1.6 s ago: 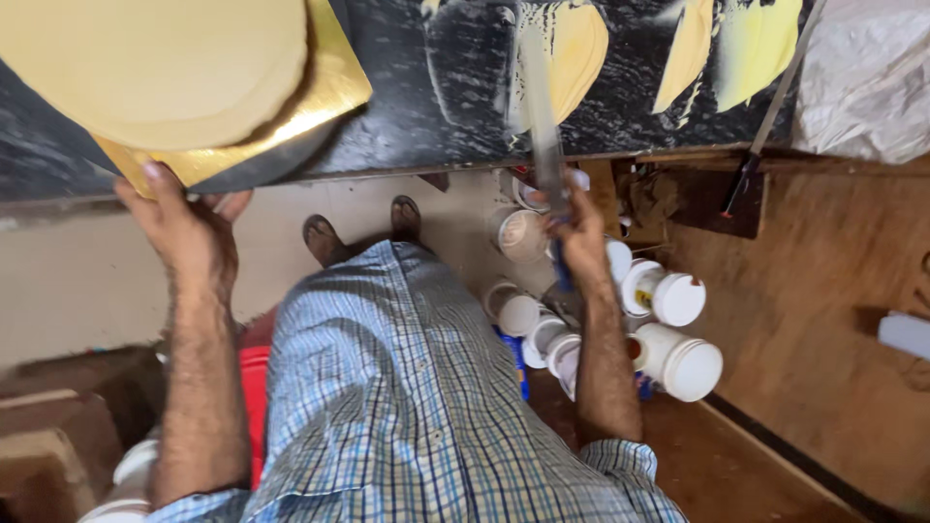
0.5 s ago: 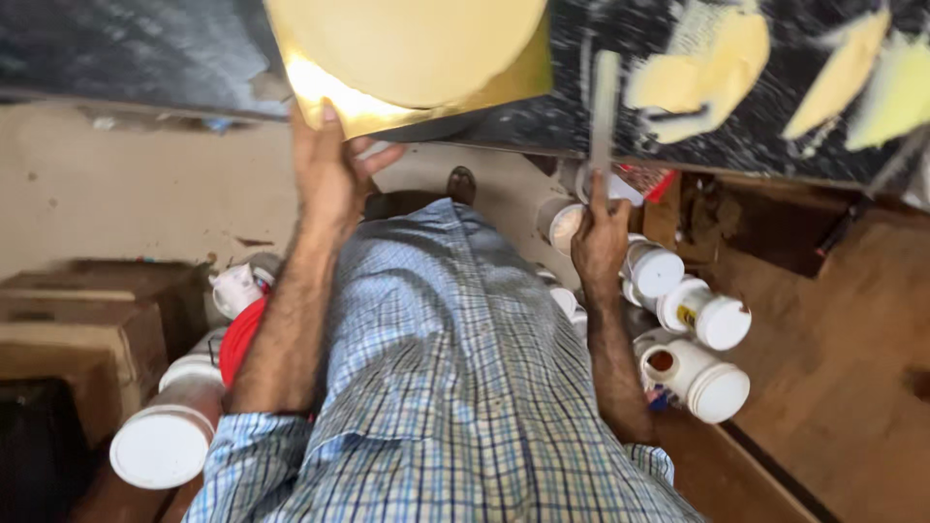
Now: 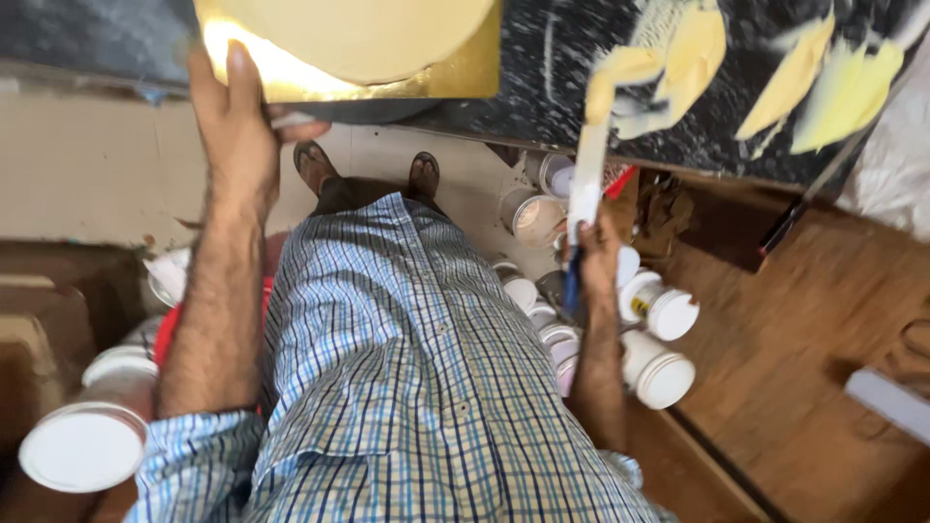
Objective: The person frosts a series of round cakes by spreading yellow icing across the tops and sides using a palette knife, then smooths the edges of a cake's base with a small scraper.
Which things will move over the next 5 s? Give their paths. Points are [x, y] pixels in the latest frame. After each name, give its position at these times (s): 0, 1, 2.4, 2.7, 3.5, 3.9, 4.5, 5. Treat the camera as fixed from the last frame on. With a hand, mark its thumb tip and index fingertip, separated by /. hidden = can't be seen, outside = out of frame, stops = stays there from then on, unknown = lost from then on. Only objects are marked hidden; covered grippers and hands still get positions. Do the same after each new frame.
round yellow frosted cake on gold board: [363, 29] outside [538, 24] [426, 90] [343, 77] [454, 79] [456, 5] outside
palette knife with blue handle: [587, 182] outside [765, 223] [739, 175] [714, 154] [662, 217] outside [447, 24]
dark round cake turntable: [371, 110] outside hidden [401, 153] [360, 144] [410, 141] outside outside
left hand: [230, 52]/[219, 31] [475, 107]/[457, 80] [387, 90]/[376, 67] [268, 96]/[264, 88] [234, 106]/[245, 68] [274, 90]/[283, 94] [385, 45]/[388, 29] [406, 36]/[402, 18]
right hand: [581, 222]/[589, 196] outside [766, 287]/[767, 245] [721, 211]/[736, 193] [710, 202]/[716, 166] [671, 250]/[670, 218] outside outside

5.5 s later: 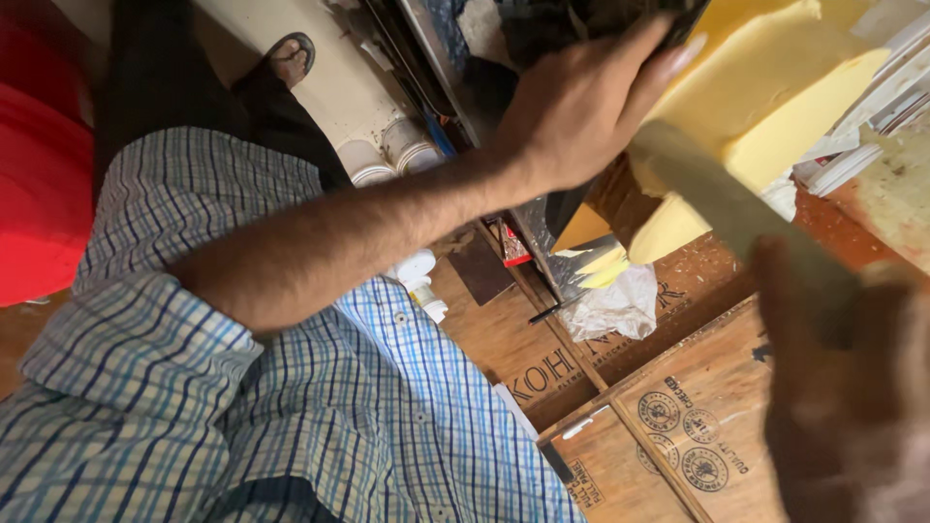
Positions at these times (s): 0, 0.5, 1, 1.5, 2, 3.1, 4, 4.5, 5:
round yellow frosted cake on gold board: [748, 123] [728, 210] [663, 101] [705, 94] [683, 107] [637, 119] [737, 169] [744, 145] [739, 203]
palette knife with blue handle: [748, 225] [679, 395] [589, 287] [578, 235] [594, 250] [609, 316] [769, 226] [758, 212] [722, 382]
dark round cake turntable: [574, 196] [592, 173] [547, 211] [540, 207] [527, 206] [535, 162] [706, 96] [710, 70] [586, 223]
left hand: [671, 59]/[676, 12] [677, 74]/[640, 68] [571, 210]/[552, 90] [604, 198]/[598, 88] [628, 183]/[610, 57] [550, 31]/[537, 6] [664, 167]/[640, 122] [672, 131]/[651, 90] [700, 94]/[663, 85]
right hand: [801, 303]/[779, 249] [684, 434]/[702, 414] [563, 312]/[589, 304] [562, 252]/[581, 243] [545, 253]/[576, 242] [591, 344]/[597, 325] [849, 310]/[808, 252] [822, 294]/[790, 240] [720, 441]/[746, 421]

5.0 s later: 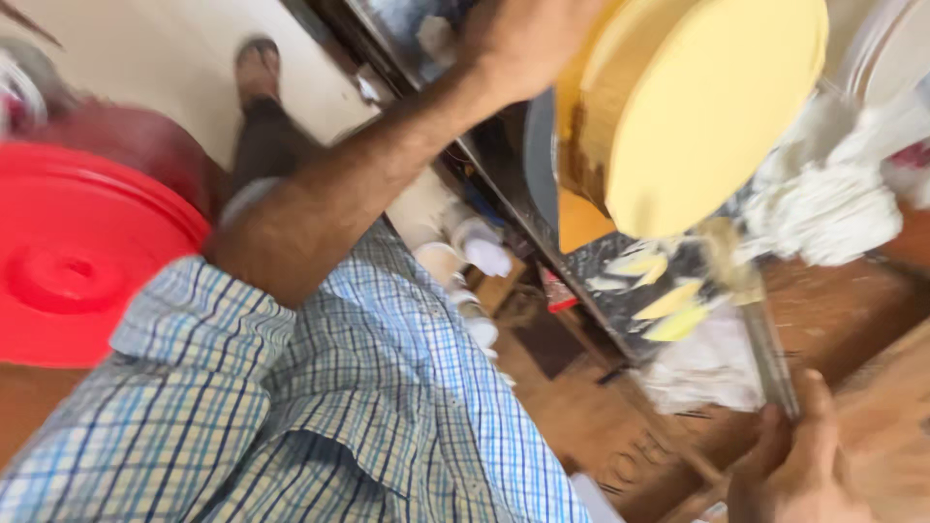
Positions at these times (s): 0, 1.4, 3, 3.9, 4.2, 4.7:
round yellow frosted cake on gold board: [697, 102] outside [675, 119] [646, 83] [641, 57] [697, 124]
palette knife with blue handle: [760, 334] [576, 233] [691, 354] [663, 155] [736, 62] [707, 341]
dark round cake turntable: [541, 167] [486, 137] [519, 143] [604, 18] outside [564, 150]
left hand: outside/[571, 4] outside [527, 1]/outside [585, 60]/[571, 63] [582, 36]/[565, 37] outside/[629, 14]
right hand: [777, 416]/[811, 385] [556, 263]/[581, 250] [669, 396]/[681, 367] [769, 186]/[720, 131] [785, 136]/[804, 121] [785, 421]/[758, 376]

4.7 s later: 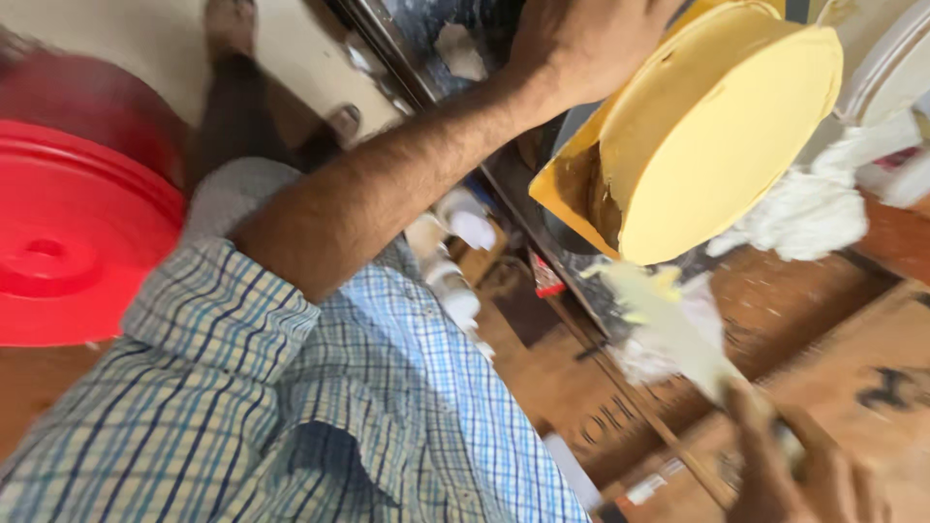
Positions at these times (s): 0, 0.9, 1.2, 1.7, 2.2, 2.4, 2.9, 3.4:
round yellow frosted cake on gold board: [712, 131] [657, 11] [670, 10] [658, 73] [635, 62] [596, 54] [637, 133] [787, 171]
palette knife with blue handle: [697, 356] [670, 299] [652, 283] [630, 294] [625, 256] [663, 287] [636, 312] [921, 299]
dark round cake turntable: [570, 145] [550, 163] [560, 174] [567, 188] [561, 195] [553, 174] [575, 184] [733, 71]
left hand: outside/[654, 2] [544, 31]/[561, 8] [568, 27]/[563, 11] outside [593, 29]/outside outside [530, 122]/[514, 59] [684, 121]/[667, 123]
right hand: [767, 442]/[747, 397] [638, 319]/[659, 313] [621, 303]/[640, 295] [595, 321]/[618, 304] [581, 298]/[614, 279] [626, 314]/[650, 304] [620, 345]/[624, 318] outside

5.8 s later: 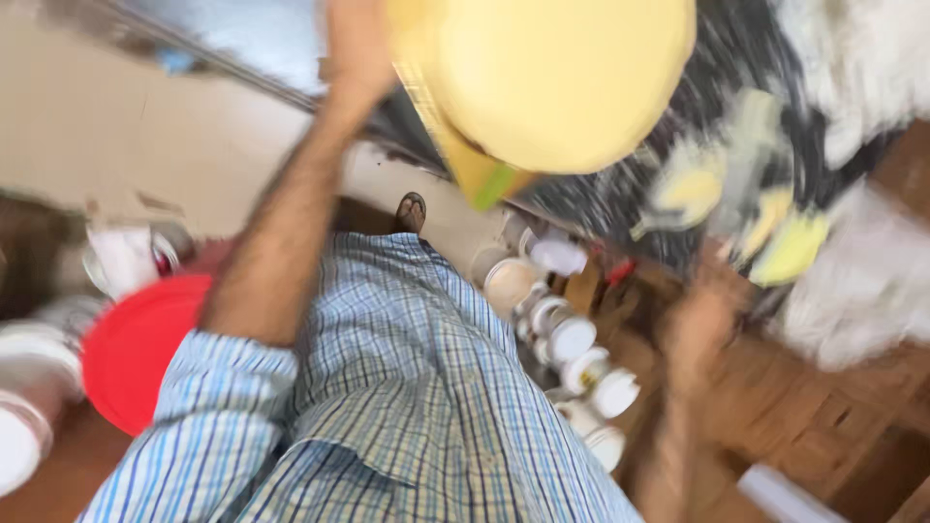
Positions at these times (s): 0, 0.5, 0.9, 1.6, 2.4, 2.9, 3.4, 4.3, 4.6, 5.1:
round yellow frosted cake on gold board: hidden outside outside outside outside outside outside [559, 40] outside [561, 4]
palette knife with blue handle: [737, 196] [719, 236] [642, 173] [605, 163] [633, 163] [692, 191] [598, 188] [722, 241] outside outside
dark round cake turntable: hidden [465, 57] [466, 69] [504, 77] [508, 47] hidden hidden hidden outside outside
right hand: [644, 279]/[653, 245] [685, 269]/[709, 255] [613, 218]/[643, 205] [575, 219]/[602, 184] [623, 211]/[651, 187] [623, 218]/[650, 204] [592, 230]/[589, 215] [717, 291]/[725, 258] outside outside

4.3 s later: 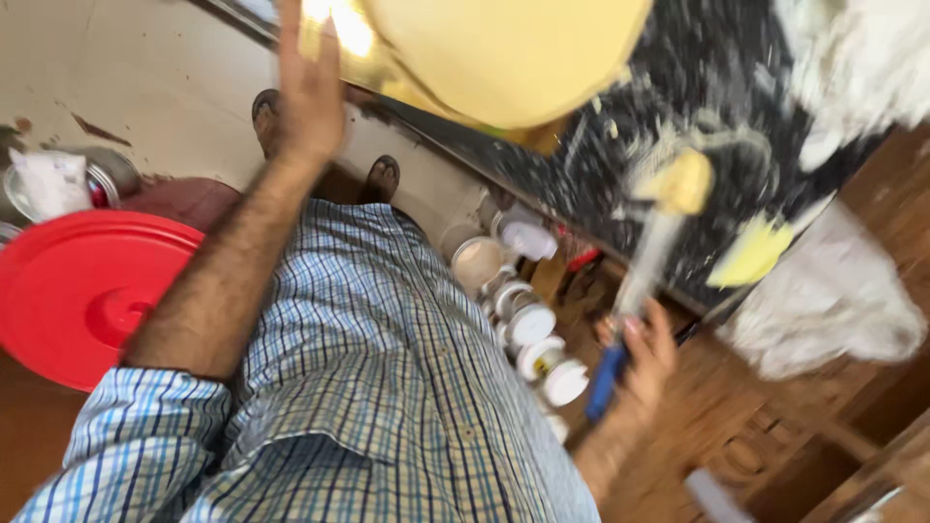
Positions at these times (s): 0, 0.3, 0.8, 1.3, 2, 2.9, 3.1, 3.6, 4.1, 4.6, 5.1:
round yellow frosted cake on gold board: [501, 44] outside [494, 4] [496, 0] outside outside outside outside outside outside [501, 28]
palette knife with blue handle: [642, 276] [836, 161] outside outside [490, 52] [596, 207] [650, 247] [537, 153] [647, 160] [691, 240] [597, 243]
dark round cake turntable: hidden outside outside outside [468, 93] [429, 103] [419, 105] [529, 13] [558, 39] [370, 104] [415, 129]
left hand: [326, 30]/outside [408, 37]/outside [439, 53]/[432, 12] [446, 50]/[443, 12] outside [294, 20]/[326, 12] outside outside outside outside outside
right hand: [629, 324]/[643, 293] [821, 253]/[836, 191] outside outside [545, 43]/[502, 36] [551, 287]/[582, 253] [608, 297]/[640, 277] [541, 214]/[556, 197] [622, 207]/[642, 198] [608, 271]/[642, 259] [560, 266]/[587, 248]

